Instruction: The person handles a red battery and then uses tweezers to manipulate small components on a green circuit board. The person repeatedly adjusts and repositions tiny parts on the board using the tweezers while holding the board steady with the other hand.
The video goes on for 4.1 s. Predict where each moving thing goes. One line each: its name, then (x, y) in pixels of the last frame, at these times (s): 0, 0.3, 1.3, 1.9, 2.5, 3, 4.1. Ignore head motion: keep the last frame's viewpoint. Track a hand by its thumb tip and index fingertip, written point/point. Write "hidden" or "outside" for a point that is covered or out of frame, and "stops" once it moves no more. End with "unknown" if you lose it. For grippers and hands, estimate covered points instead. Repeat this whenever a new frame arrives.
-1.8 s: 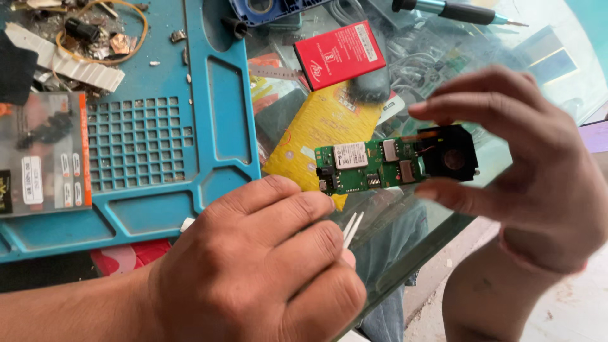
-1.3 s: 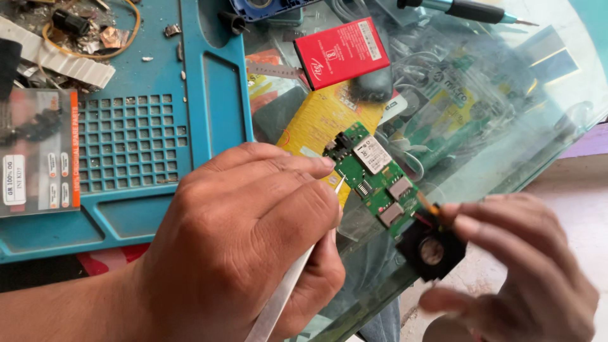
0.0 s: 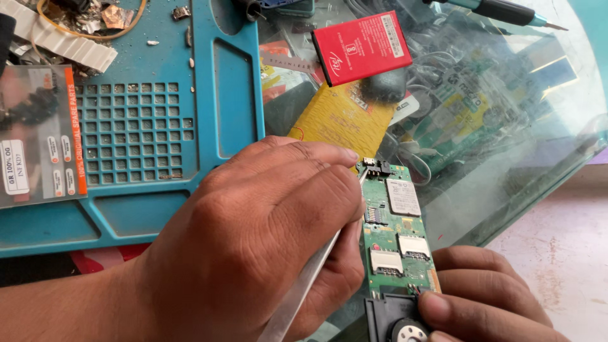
green circuit board with black speaker housing: (399, 258) (408, 255) (411, 249) (416, 251) (407, 255) (413, 271) (410, 267)
metal tweezers: (312, 271) (316, 265) (322, 266) (325, 274) (340, 277) (355, 279) (355, 252)
left hand: (349, 229)/(357, 195) (346, 223)/(355, 193) (353, 241)/(379, 193) (357, 229)/(369, 193) (358, 251)/(374, 207) (371, 244)/(422, 200) (356, 234)/(392, 182)
right hand: (422, 331)/(431, 287) (454, 332)/(440, 279) (434, 297)/(448, 267) (444, 299)/(456, 254) (405, 272)/(431, 248) (420, 254)/(446, 247) (421, 236)/(441, 220)

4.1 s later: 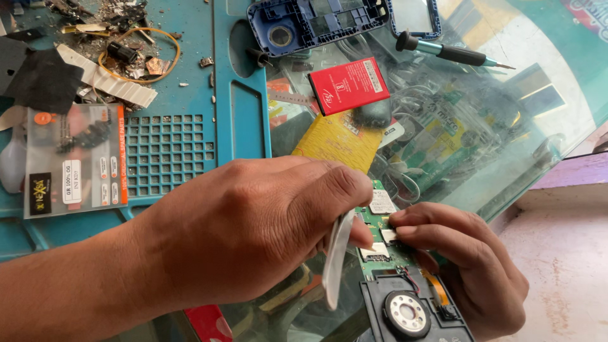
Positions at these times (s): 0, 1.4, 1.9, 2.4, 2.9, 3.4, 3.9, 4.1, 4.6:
green circuit board with black speaker housing: (391, 258) (390, 259) (385, 254) (381, 255) (380, 253) (376, 257) (377, 259) (376, 261) (366, 262)
metal tweezers: (340, 237) (345, 256) (353, 266) (349, 271) (349, 267) (345, 264) (360, 264) (366, 265) (355, 239)
left hand: (342, 227)/(361, 186) (350, 230)/(368, 199) (351, 236)/(374, 197) (347, 241)/(369, 197) (350, 239)/(371, 193) (348, 239)/(368, 195) (363, 249)/(375, 200) (365, 247)/(378, 194) (361, 231)/(368, 192)
right hand: (399, 234)/(413, 220) (400, 231)/(411, 220) (394, 229)/(410, 217) (391, 235)/(405, 218) (389, 230)/(403, 216) (391, 237)/(400, 223) (389, 237)/(399, 213) (383, 238)/(391, 212) (377, 251)/(380, 207)

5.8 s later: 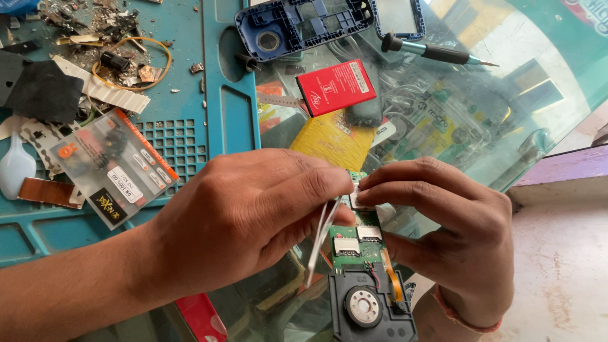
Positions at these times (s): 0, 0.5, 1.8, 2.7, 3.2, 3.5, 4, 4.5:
metal tweezers: (325, 223) (283, 113) (272, 112) (276, 130) (288, 163) (285, 155) (282, 150) (283, 156)
left hand: (332, 216)/(344, 181) (334, 175)/(328, 157) (317, 165)/(319, 157) (328, 177)/(328, 164) (332, 185)/(330, 176) (331, 184)/(332, 174) (329, 183)/(331, 169) (332, 185)/(334, 174)
right hand: (362, 228)/(370, 194) (370, 230)/(372, 193) (374, 231)/(373, 196) (379, 236)/(371, 193) (374, 233)/(371, 196) stops

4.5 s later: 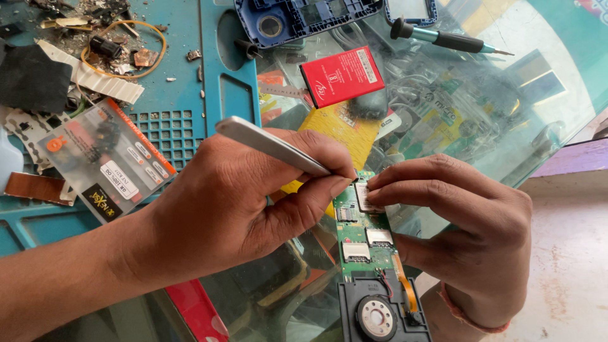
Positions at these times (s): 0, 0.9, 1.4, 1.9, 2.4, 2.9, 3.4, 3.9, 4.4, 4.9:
green circuit board with black speaker housing: (371, 258) (373, 260) (378, 264) (379, 261) (384, 255) (380, 254) (376, 254) stops
metal tweezers: (287, 152) (299, 182) (296, 153) (302, 186) (251, 199) (288, 267) (307, 278) (317, 270) (317, 271) (335, 272)
left hand: (341, 184)/(342, 172) (339, 197)/(343, 181) (343, 188)/(343, 173) (344, 201)/(346, 184) (336, 185)/(346, 166) (340, 235)/(342, 199) (335, 235)/(343, 202) (335, 221)/(346, 195) (334, 225)/(351, 192) (338, 222)/(352, 194)
right hand: (380, 236)/(380, 194) (382, 235)/(380, 194) (373, 237)/(378, 195) (397, 246)/(380, 188) (388, 227)/(381, 187) (379, 223)/(379, 184) (382, 225)/(378, 187) stops

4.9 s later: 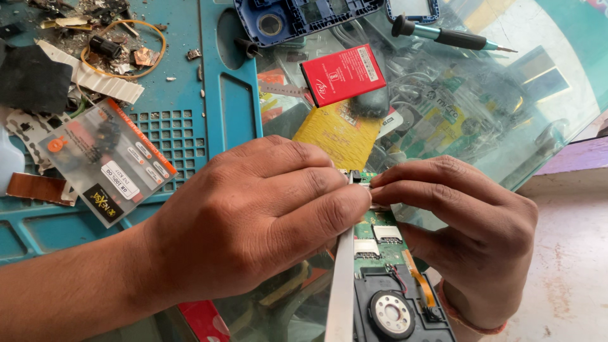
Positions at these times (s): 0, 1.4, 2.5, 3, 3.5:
metal tweezers: (343, 274) (300, 258) (299, 260) (289, 258) (273, 273)
left hand: (344, 223)/(360, 194) (345, 209)/(355, 184) (343, 223)/(350, 186) stops

